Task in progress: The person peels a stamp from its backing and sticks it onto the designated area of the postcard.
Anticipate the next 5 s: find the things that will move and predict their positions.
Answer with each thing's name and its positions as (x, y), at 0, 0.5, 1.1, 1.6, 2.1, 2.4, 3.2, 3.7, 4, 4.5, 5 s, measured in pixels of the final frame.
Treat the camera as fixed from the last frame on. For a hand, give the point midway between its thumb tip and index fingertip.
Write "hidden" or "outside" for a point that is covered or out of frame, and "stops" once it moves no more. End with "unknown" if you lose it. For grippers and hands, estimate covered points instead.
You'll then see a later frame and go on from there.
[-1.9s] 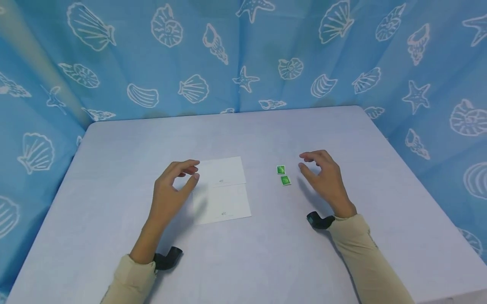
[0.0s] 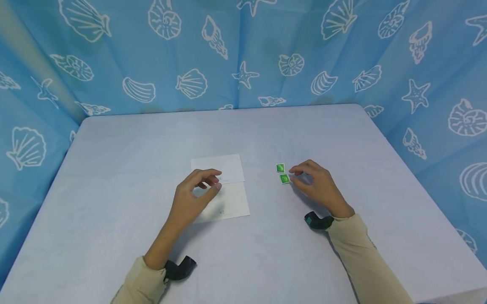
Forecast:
green postage stamp: (285, 179) (285, 179) (285, 179) (284, 176) (283, 176) (282, 176) (284, 173) (282, 172) (281, 171) (278, 172) (268, 176)
left hand: (225, 178) (231, 179) (236, 180) (236, 181) stops
right hand: (293, 176) (293, 176) (292, 179) (291, 179) (288, 177) (287, 177) (290, 174) (289, 174) (286, 172) (284, 173) (274, 177)

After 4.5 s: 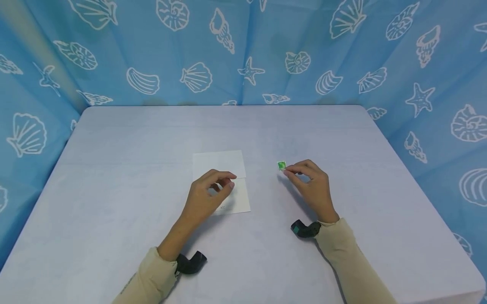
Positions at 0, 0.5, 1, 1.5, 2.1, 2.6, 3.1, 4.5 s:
green postage stamp: (281, 170) (271, 174) (261, 178) (247, 183) (241, 188) (240, 187) (240, 185) (239, 183)
right hand: (287, 171) (277, 175) (266, 179) (254, 185) (246, 191) (245, 189) (248, 182) (247, 186)

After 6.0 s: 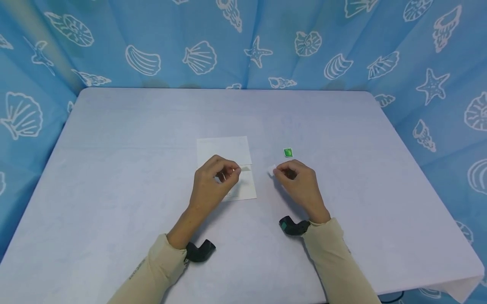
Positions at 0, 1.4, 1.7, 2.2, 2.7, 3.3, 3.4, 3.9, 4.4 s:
green postage stamp: (244, 168) (243, 166) (244, 167) (247, 168) (248, 162) (247, 152) (247, 151) (245, 144) (243, 141)
left hand: (242, 170) (241, 169) (242, 170) (246, 173) (242, 170) (225, 161) (223, 160) (219, 159) (199, 151)
right hand: (278, 171) (270, 169) (255, 170) (255, 169) (255, 163) (255, 153) (253, 153) (252, 146) (250, 142)

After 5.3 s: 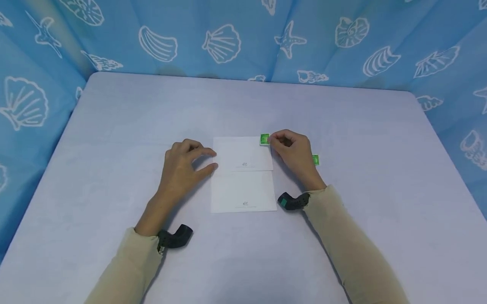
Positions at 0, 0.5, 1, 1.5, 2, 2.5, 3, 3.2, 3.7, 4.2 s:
right hand: (273, 140) (272, 142) (272, 144) (271, 145) (275, 141) (270, 145) (265, 151) (266, 150) (268, 145) (266, 150)

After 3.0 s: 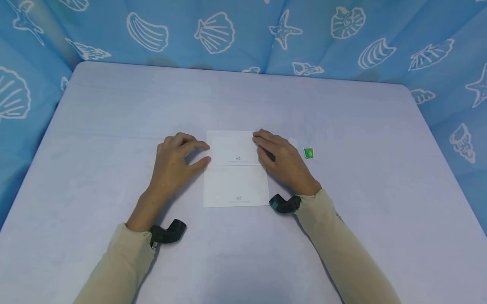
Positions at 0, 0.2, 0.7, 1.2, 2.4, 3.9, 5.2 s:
right hand: (260, 145) (260, 144) (262, 140) (260, 145) (261, 144) (280, 145) (306, 151)

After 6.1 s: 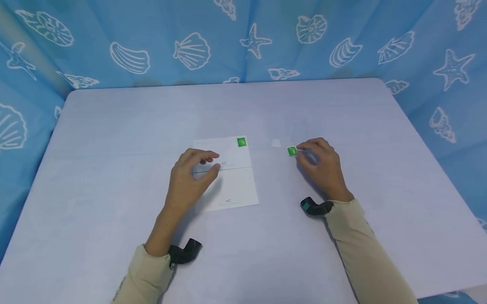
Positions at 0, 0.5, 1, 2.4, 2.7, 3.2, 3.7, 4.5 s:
green postage stamp: (292, 151) (292, 151) (292, 151) (291, 150) (291, 150) (292, 147) (287, 151) (273, 158)
left hand: (223, 162) (239, 163) (257, 166) (284, 165) (284, 165) (282, 165) (270, 169) (263, 171)
right hand: (300, 152) (299, 152) (300, 152) (297, 153) (296, 153) (300, 149) (295, 152) (282, 160)

